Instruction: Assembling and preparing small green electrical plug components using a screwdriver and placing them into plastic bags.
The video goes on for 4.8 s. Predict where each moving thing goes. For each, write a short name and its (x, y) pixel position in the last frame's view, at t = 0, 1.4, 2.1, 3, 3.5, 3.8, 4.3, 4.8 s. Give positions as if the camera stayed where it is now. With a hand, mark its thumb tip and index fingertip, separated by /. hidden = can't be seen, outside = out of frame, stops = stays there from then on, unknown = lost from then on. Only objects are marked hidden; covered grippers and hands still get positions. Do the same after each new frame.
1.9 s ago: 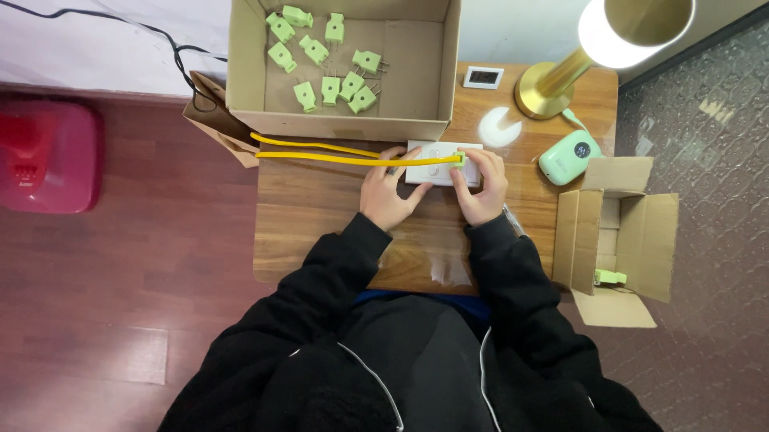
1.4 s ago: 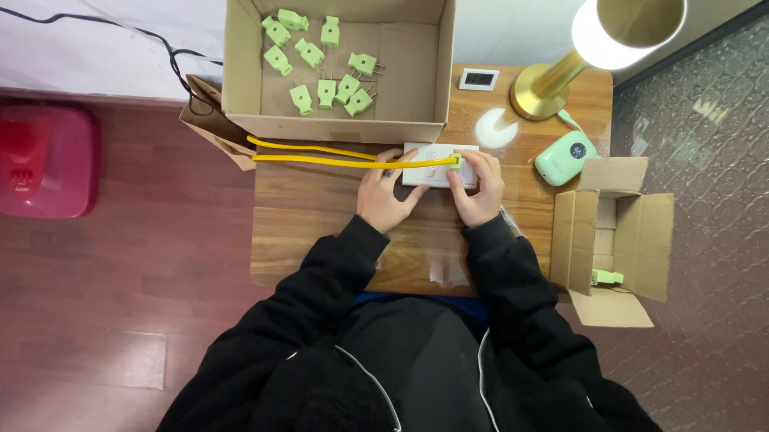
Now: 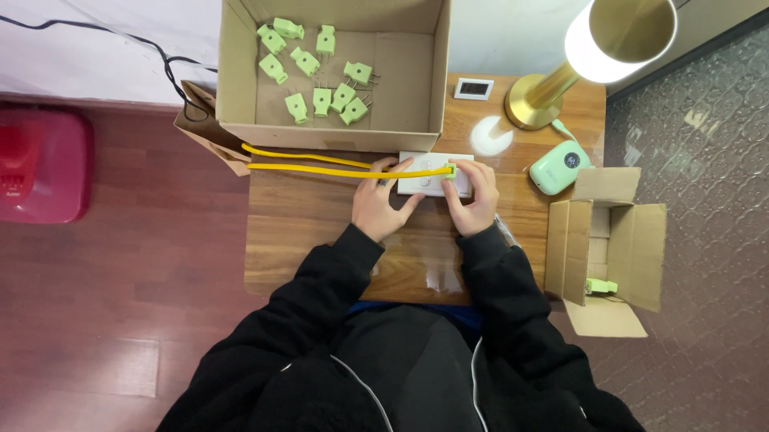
green plug body: (449, 172) (449, 173) (448, 172) (450, 173) (453, 170) (449, 175) (432, 226) (427, 234)
yellow cable: (348, 174) (348, 174) (348, 174) (348, 174) (348, 174) (346, 176) (331, 200) (327, 206)
left hand: (422, 196)/(411, 160) (428, 200)/(428, 171) (426, 201)/(427, 178) (422, 194)/(415, 160) (423, 193)/(414, 160) (422, 194)/(415, 160) (424, 256)/(428, 248) (424, 241)/(422, 230)
right hand: (444, 179)/(453, 163) (443, 179)/(453, 164) (442, 179)/(452, 164) (448, 179)/(446, 158) (451, 173)/(445, 160) (452, 176)/(447, 162) (430, 236)/(434, 216) (451, 245)/(453, 226)

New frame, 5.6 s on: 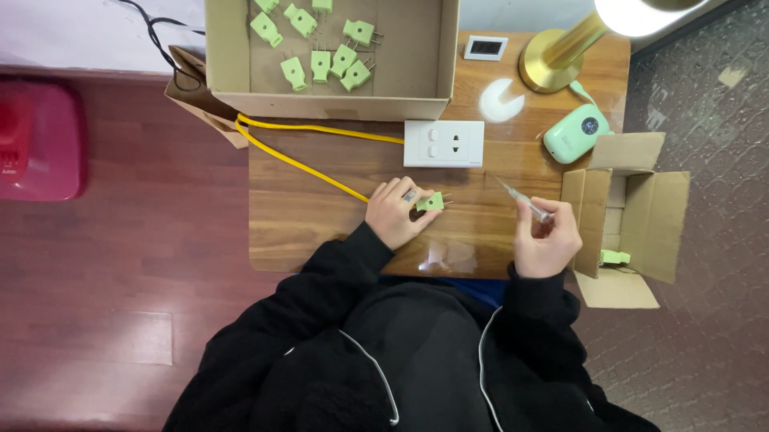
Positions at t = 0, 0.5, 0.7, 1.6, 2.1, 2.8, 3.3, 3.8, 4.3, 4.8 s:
clear-handled screwdriver: (518, 197) (456, 200) (457, 200) (441, 204) (441, 205) (446, 204) (445, 206) (448, 209) (443, 217) (446, 204)
right hand: (520, 200)/(533, 204) (454, 197)/(461, 192) (459, 195)/(463, 193) (438, 204)/(435, 197) (435, 204)/(442, 197) (454, 200)/(435, 195) (448, 200)/(439, 193) (431, 213)/(445, 200) (430, 227)/(452, 206) (453, 204)/(437, 193)

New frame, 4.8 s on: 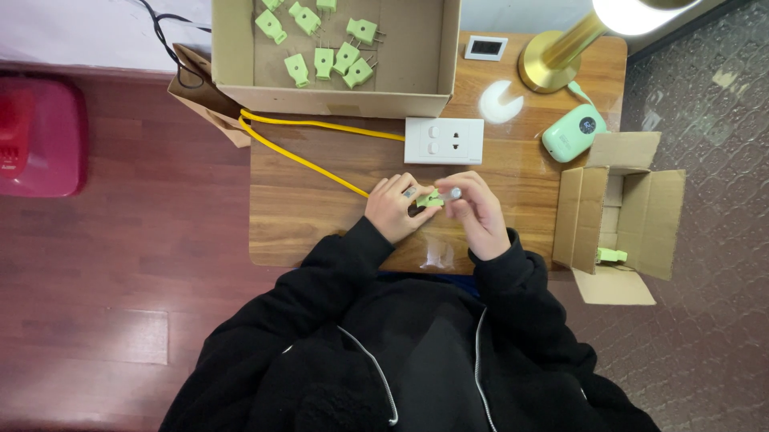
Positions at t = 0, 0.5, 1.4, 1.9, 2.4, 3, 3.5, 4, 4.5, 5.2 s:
clear-handled screwdriver: (448, 194) (451, 194) (451, 194) (455, 192) (482, 205) (509, 185) stops
left hand: (437, 206)/(430, 191) (437, 206)/(431, 191) (437, 206)/(431, 190) (438, 207)/(430, 191) (438, 206)/(430, 191) (433, 208)/(431, 189) (435, 205)/(432, 185) (432, 217)/(430, 197) (430, 218)/(428, 195) (414, 209)/(411, 206)
right hand: (454, 197)/(438, 187) (457, 191)/(440, 183) (438, 203)/(458, 180) (455, 191)/(455, 167) (479, 208)/(486, 195) (516, 208)/(521, 202) (471, 205)/(465, 197) (453, 208)/(450, 196) (440, 215)/(439, 199) (445, 207)/(446, 186)

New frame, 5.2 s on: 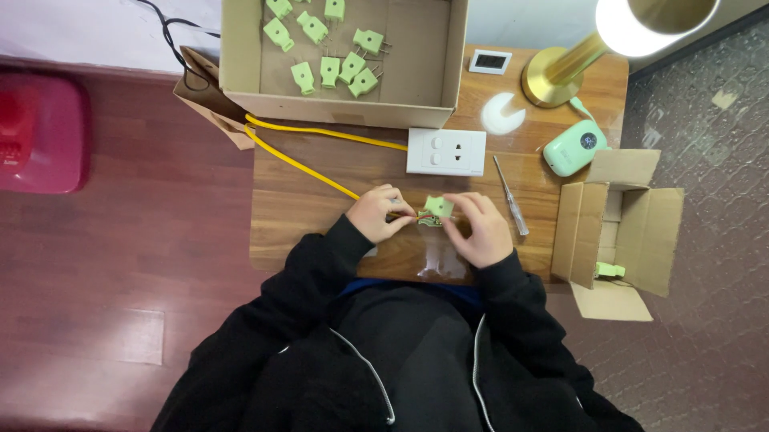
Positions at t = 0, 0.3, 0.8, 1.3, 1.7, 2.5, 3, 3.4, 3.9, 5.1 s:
green plug cover: (439, 206) (445, 200) (441, 199) (454, 194) (458, 194) stops
right hand: (444, 219)/(445, 198) (456, 206)/(450, 191) (453, 205)/(446, 197) (458, 205)/(454, 197) (464, 205)/(460, 196) (458, 219)/(450, 218) (448, 218)/(447, 216) (462, 211)/(461, 210) (445, 230)/(446, 223) (444, 225)/(444, 214)

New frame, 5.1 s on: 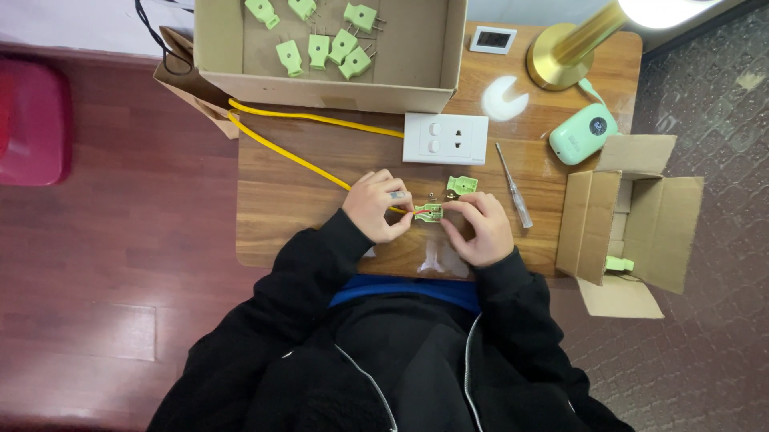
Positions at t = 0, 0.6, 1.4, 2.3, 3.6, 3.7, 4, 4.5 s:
yellow cable: (321, 172) (323, 172) (330, 158) stops
left hand: (412, 216)/(404, 211) (406, 206)/(410, 203) (421, 174)/(426, 173) (427, 221)/(426, 202) stops
right hand: (443, 218)/(444, 206) (441, 221)/(445, 204) (441, 221)/(444, 204) (458, 210)/(459, 208) (457, 206)/(452, 202) (460, 205)/(455, 203) (462, 203)/(461, 205) (446, 208)/(447, 208)

